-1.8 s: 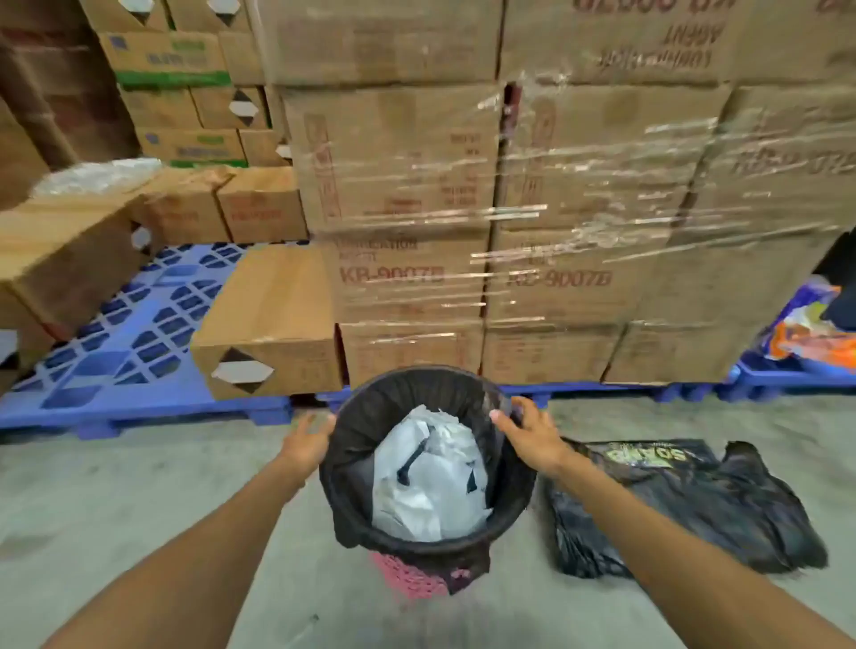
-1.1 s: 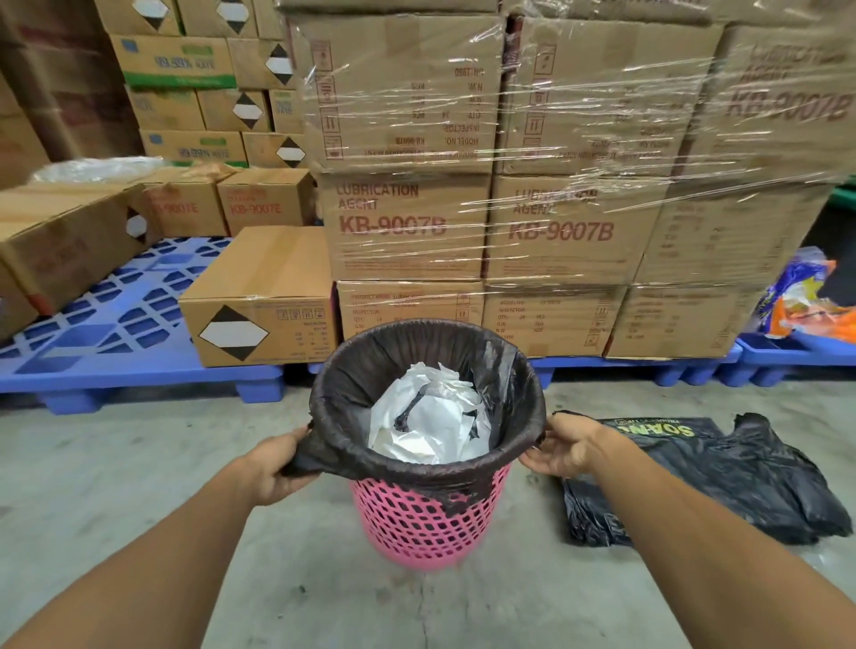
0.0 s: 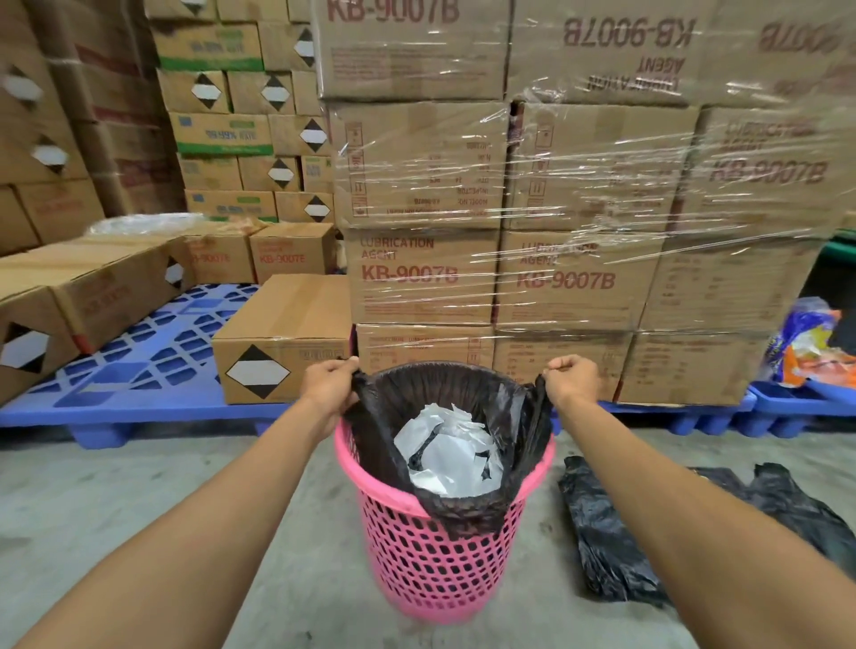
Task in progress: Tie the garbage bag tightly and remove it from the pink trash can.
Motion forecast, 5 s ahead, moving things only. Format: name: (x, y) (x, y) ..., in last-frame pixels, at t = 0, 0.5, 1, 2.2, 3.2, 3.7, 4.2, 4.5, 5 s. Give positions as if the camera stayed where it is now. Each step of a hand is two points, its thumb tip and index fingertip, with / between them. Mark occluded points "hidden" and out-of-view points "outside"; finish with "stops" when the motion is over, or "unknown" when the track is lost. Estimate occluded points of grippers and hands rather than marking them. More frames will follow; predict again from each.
filled black garbage bag: (449, 448) (447, 425) (452, 417) (450, 437) (448, 435) (448, 437) (446, 440) stops
left hand: (355, 362)/(364, 368) (344, 306)/(351, 316) (391, 310)/(400, 294) (409, 344)/(409, 357) (415, 358)/(421, 352) (437, 374)/(410, 352) (412, 377)/(397, 365) (432, 390)/(421, 378) (404, 387)/(387, 398)
right hand: (551, 375)/(545, 368) (544, 365)/(543, 372) (495, 307)/(495, 301) (475, 351)/(471, 329) (446, 353)/(445, 336) (443, 351)/(439, 343) (432, 370)/(434, 378) (443, 355)/(449, 380) (465, 375)/(463, 372)

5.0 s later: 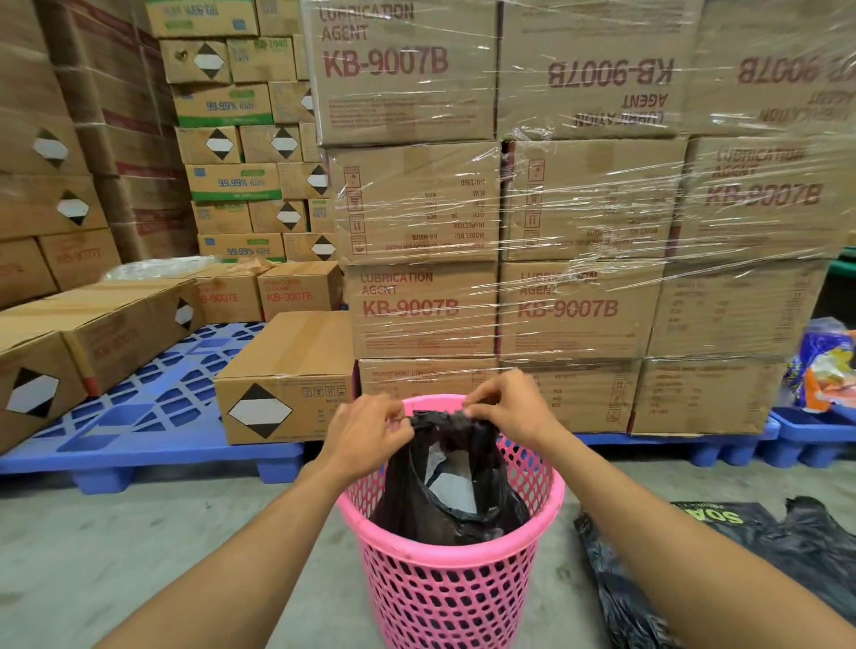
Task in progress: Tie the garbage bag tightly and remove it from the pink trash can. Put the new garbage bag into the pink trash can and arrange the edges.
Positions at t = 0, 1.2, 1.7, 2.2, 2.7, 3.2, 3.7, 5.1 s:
filled black garbage bag: (449, 487) (446, 500) (455, 501) (460, 502) (452, 466) (399, 359) (278, 420) (285, 596)
left hand: (403, 424)/(385, 436) (447, 380)/(444, 393) (456, 494)/(451, 449) (445, 459)/(453, 453) (411, 393)/(410, 392) (352, 224)/(345, 222) (222, 273)/(210, 270) (273, 479)/(256, 478)
right hand: (466, 411)/(464, 407) (448, 426)/(444, 431) (454, 401)/(450, 409) (457, 432)/(489, 409) (463, 564)/(480, 549) (465, 544)/(479, 532) (467, 542)/(464, 518) (485, 548)/(487, 528)

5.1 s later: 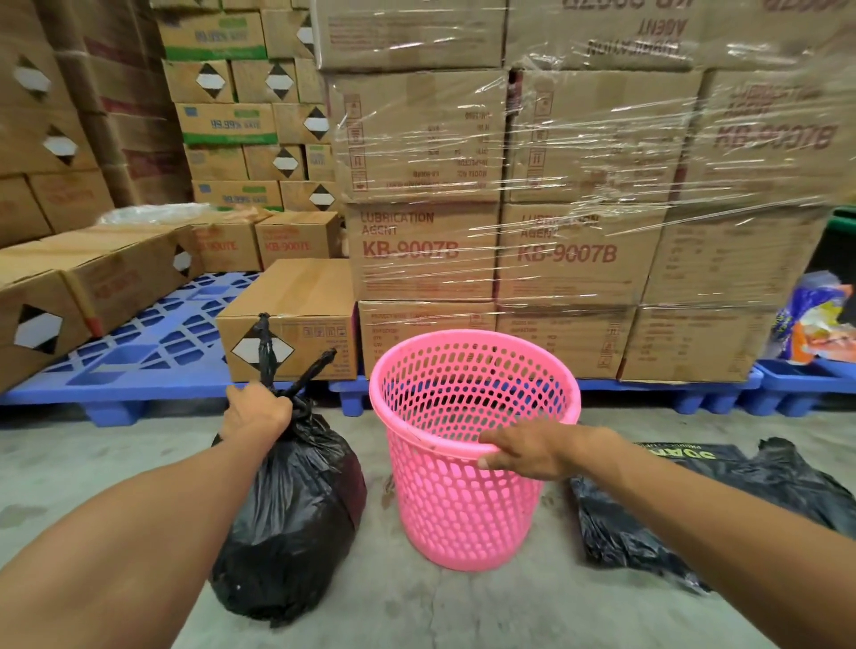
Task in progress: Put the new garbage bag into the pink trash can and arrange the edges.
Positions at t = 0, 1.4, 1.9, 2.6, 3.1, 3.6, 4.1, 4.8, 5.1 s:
filled black garbage bag: (292, 508) (312, 487) stops
empty black garbage bag: (722, 506) (704, 499) (702, 513) (747, 423) (727, 251) (500, 292) (453, 362) (476, 380) (476, 381)
left hand: (278, 402)/(262, 402) (618, 490)/(569, 468) (603, 480)/(600, 452) (700, 346)/(682, 293) (574, 194)/(605, 155) (480, 265)/(442, 270) (420, 315)/(393, 332) (380, 338)/(386, 327) (379, 340)/(377, 340)
right hand: (476, 460)/(479, 448) (758, 541)/(760, 492) (750, 553)/(767, 520) (836, 426)/outside outside (534, 265)/(529, 280) (471, 367)/(473, 369) (560, 358)/(543, 340) (565, 357)/(574, 354)

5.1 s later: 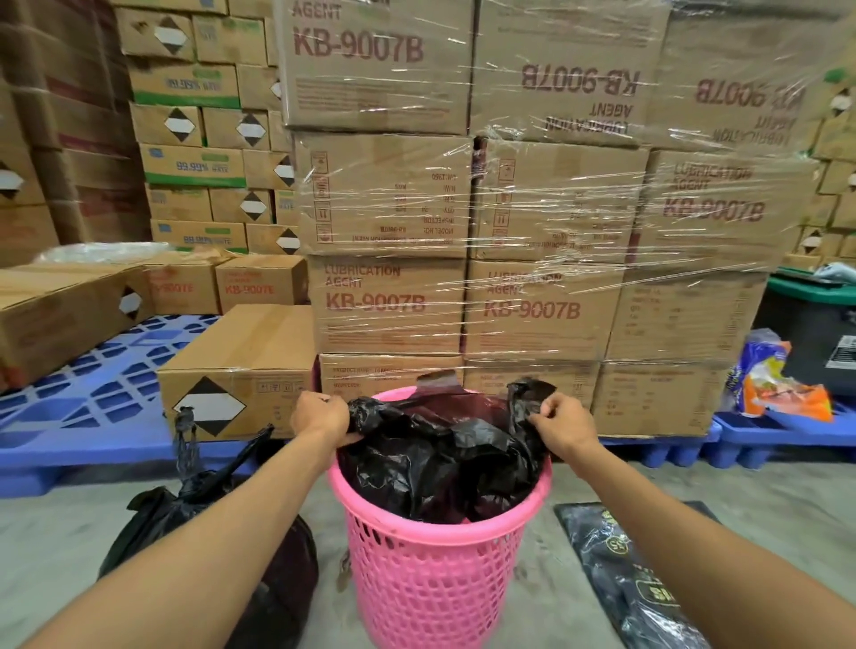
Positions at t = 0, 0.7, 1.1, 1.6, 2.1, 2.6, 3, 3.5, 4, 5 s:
empty black garbage bag: (441, 455) (444, 444) (447, 450) (449, 462) (452, 480) (449, 488) (437, 489) (430, 483) stops
left hand: (338, 402)/(336, 402) (330, 397)/(319, 382) (364, 459)/(349, 418) (334, 493)/(314, 415) (350, 556)/(328, 477) (339, 512)/(322, 467) (302, 452)/(304, 429) (333, 409)/(327, 406) (336, 400)/(353, 401) (397, 393)/(382, 394)
right hand: (534, 421)/(543, 419) (572, 429)/(560, 397) (532, 417)/(545, 424) (585, 464)/(579, 449) (583, 519)/(565, 460) (572, 498)/(567, 489) (568, 480)/(576, 485) (536, 470)/(538, 471) (526, 414)/(529, 417) (506, 379)/(506, 385)

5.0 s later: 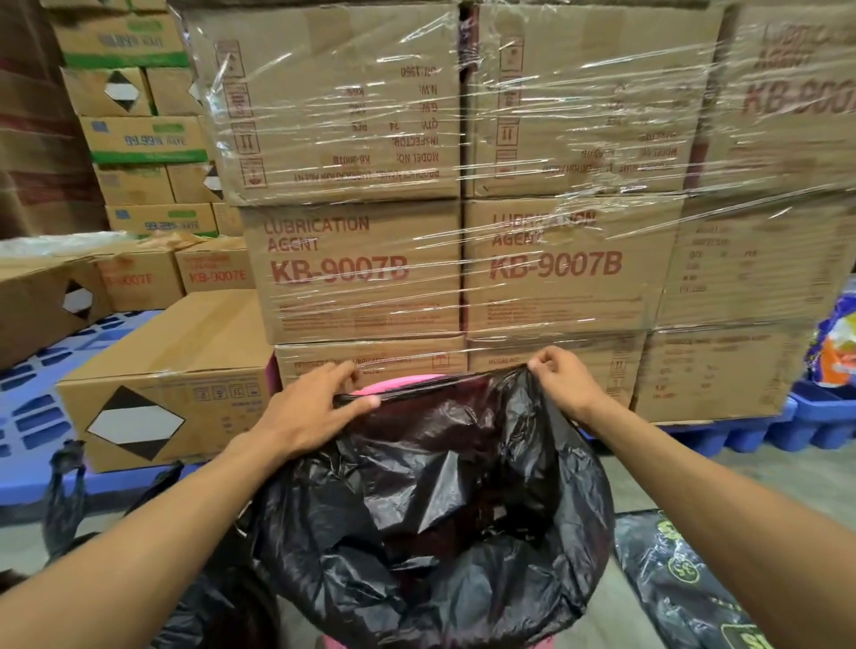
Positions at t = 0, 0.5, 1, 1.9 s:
left hand: (373, 394)/(355, 396) (348, 384)/(353, 392) (362, 388)/(357, 401) unknown
right hand: (527, 363)/(528, 371) (504, 388)/(503, 393) (516, 392)/(510, 421) (535, 543)/(539, 526)

